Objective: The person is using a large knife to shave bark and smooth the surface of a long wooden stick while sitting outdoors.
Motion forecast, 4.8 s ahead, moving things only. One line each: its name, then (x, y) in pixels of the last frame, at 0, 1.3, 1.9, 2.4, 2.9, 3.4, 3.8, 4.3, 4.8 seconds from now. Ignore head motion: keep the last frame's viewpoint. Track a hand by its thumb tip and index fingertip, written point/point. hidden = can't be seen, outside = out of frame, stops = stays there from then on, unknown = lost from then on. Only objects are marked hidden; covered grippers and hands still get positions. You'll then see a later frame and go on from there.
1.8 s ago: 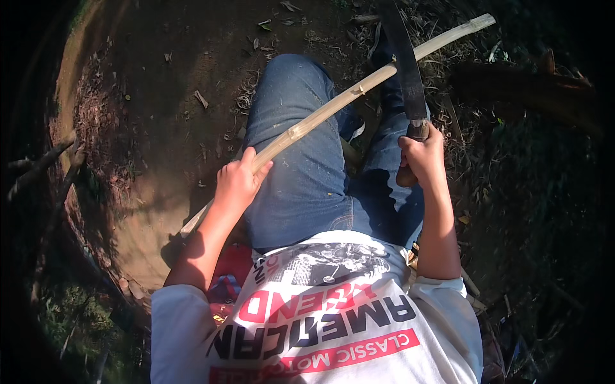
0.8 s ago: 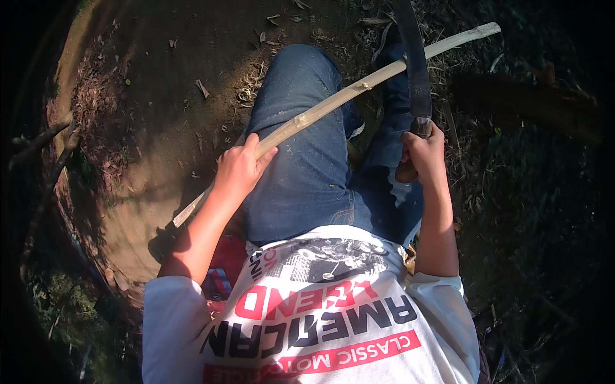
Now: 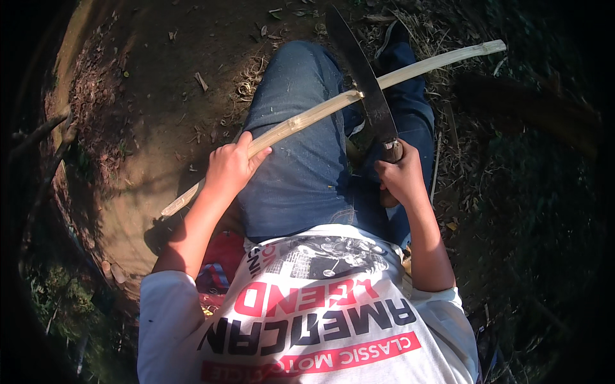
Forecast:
long pale wooden stick: (321, 111) (322, 110) (321, 107) (321, 108) (320, 106) (324, 100) stops
large knife with wooden handle: (373, 98) (372, 102) (392, 93) (383, 101) (355, 107) (393, 83) (351, 95) (383, 73) (356, 90)
left hand: (271, 149)/(247, 147) (271, 147)/(247, 146) (277, 146)/(253, 145) (274, 149)/(250, 149) (271, 153)/(248, 154) (262, 159)/(239, 167) (263, 154)/(240, 167) stops
right hand: (379, 161)/(378, 152) (377, 166)/(377, 157) (391, 161)/(394, 155) (389, 170)/(390, 161) (371, 177)/(370, 168) (387, 146)/(389, 140) (378, 160)/(376, 148) (390, 140)/(393, 136) (388, 151)/(383, 138)

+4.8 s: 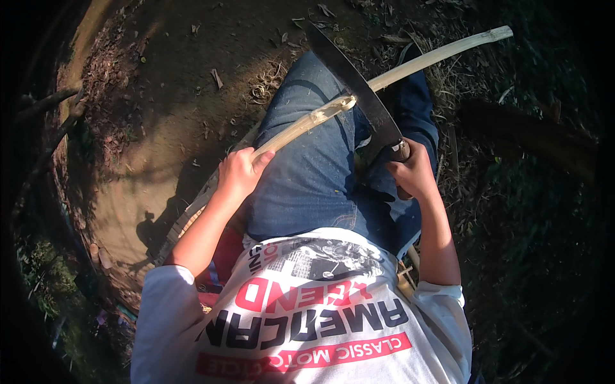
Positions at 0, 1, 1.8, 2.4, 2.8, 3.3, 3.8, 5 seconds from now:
large knife with wooden handle: (368, 102) (393, 88) (393, 89) (419, 89) (379, 85) (316, 100) (381, 77) (423, 54)
left hand: (275, 152)/(250, 167) (278, 150)/(253, 163) (275, 156)/(254, 162) (265, 159)/(255, 159) (267, 157)/(250, 162) (271, 156)/(252, 162) (267, 154)/(247, 162) (267, 155)/(249, 153)
right hand: (393, 162)/(389, 150) (386, 160)/(384, 147) (394, 154)/(393, 147) (396, 142)/(402, 149) (382, 139)/(391, 146) (338, 133)/(367, 140) (399, 106)/(422, 125) (432, 84)/(446, 109)

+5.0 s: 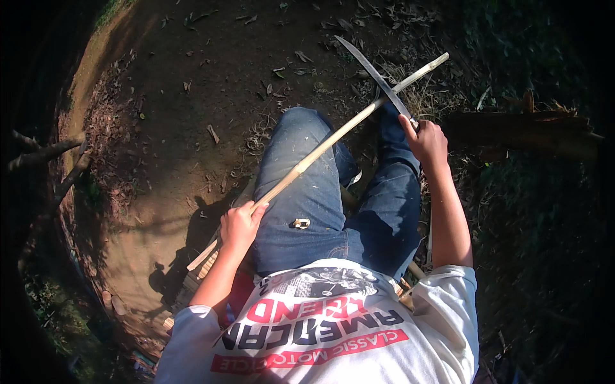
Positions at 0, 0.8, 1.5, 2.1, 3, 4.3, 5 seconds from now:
long pale wooden stick: (322, 149) (321, 141) (318, 147) (325, 140) (328, 150) (321, 138) (328, 134)
large knife with wooden handle: (388, 91) (331, 117) (323, 133) (367, 93) (444, 84) (332, 116) (410, 94)
left hand: (266, 206)/(251, 205) (266, 202)/(255, 210) (269, 203)/(258, 211) (269, 202)/(257, 207) (268, 202)/(254, 204) (269, 197)/(259, 205) (268, 194)/(256, 206)
right hand: (400, 117)/(419, 136) (347, 148)/(365, 162) (352, 156)/(381, 156) (385, 124)/(407, 141) (451, 114)/(459, 135) (358, 140)/(386, 141) (421, 127)/(433, 147)

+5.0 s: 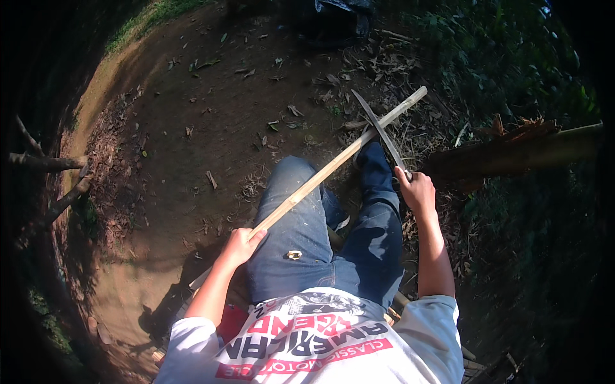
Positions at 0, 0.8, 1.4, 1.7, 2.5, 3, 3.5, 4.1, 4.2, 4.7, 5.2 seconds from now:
long pale wooden stick: (317, 180) (309, 188) (329, 171) (325, 163) (156, 106) (218, 203) (270, 212) (296, 225) (297, 226) (301, 230) (288, 217)
large knife with wooden handle: (386, 140) (322, 170) (350, 142) (369, 156) (386, 181) (412, 187) (436, 215) (463, 214) (468, 212) (480, 217) (476, 224)
left hand: (265, 230)/(253, 242) (268, 233)/(253, 238) (288, 225)/(276, 230) (299, 226)/(293, 234) (178, 98)/(185, 125) (258, 177)/(276, 193) (330, 199)/(351, 190) (204, 213)/(204, 210) (180, 213)/(178, 212) (214, 223)/(206, 227) (151, 198)/(152, 203)
right hand: (396, 168)/(410, 185) (340, 189)/(365, 195) (369, 172)/(398, 183) (382, 208)/(393, 225) (359, 241)/(368, 255) (355, 232)/(353, 223) (405, 225)/(399, 211) (433, 227)/(422, 210) (441, 223)/(429, 206) (456, 227)/(446, 212) (460, 230)/(448, 220)

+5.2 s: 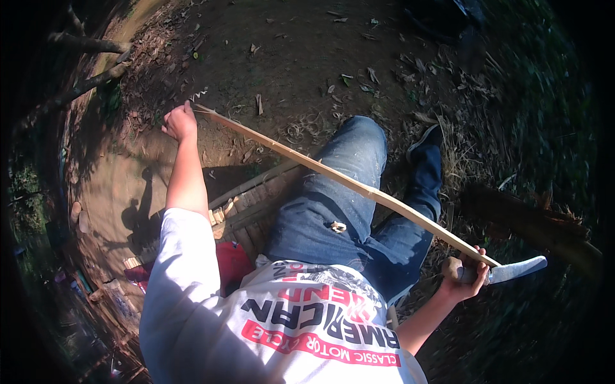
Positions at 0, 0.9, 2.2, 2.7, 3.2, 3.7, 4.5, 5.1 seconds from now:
long pale wooden stick: (351, 183) (351, 192) (357, 59) (381, 181) (376, 183) (376, 180) (377, 176) (363, 188)
large knife with wooden handle: (502, 274) (496, 270) (485, 204) (430, 181) (478, 177) (493, 169) (517, 174) (487, 178)
left hand: (190, 101)/(188, 107) (320, 229)/(316, 232) (294, 114)/(281, 115) (289, 217)/(282, 213) (285, 218)/(279, 211) (282, 211)/(277, 207) stops
right hand: (487, 271)/(483, 257) (479, 260)/(475, 244) (435, 227)/(432, 237) (424, 219)/(434, 232) (476, 199)/(478, 219) (491, 194)/(489, 213) (507, 199)/(499, 219) (488, 199)/(490, 223)

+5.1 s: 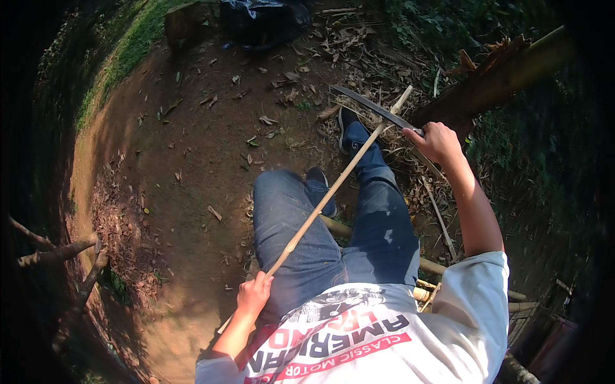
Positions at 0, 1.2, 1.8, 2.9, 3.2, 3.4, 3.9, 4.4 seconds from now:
long pale wooden stick: (312, 217) (312, 192) (307, 203) (305, 178) (303, 182) (300, 189) (299, 207) (302, 212)
large knife with wooden handle: (387, 115) (435, 86) (364, 121) (415, 105) (441, 82) (352, 105) (343, 114) (364, 105)
left hand: (272, 278)/(263, 279) (269, 274)/(264, 273) (267, 273)/(264, 275) (267, 276)/(261, 278) (265, 276)/(261, 277) (262, 286)/(258, 289) (259, 293)/(255, 295) (256, 294)/(250, 296)
right hand: (403, 130)/(430, 142) (443, 115)/(450, 140) (388, 146)/(410, 149) (429, 125)/(443, 151) (439, 118)/(437, 148) (381, 136)/(404, 147) (361, 133)/(390, 140) (383, 121)/(411, 131)

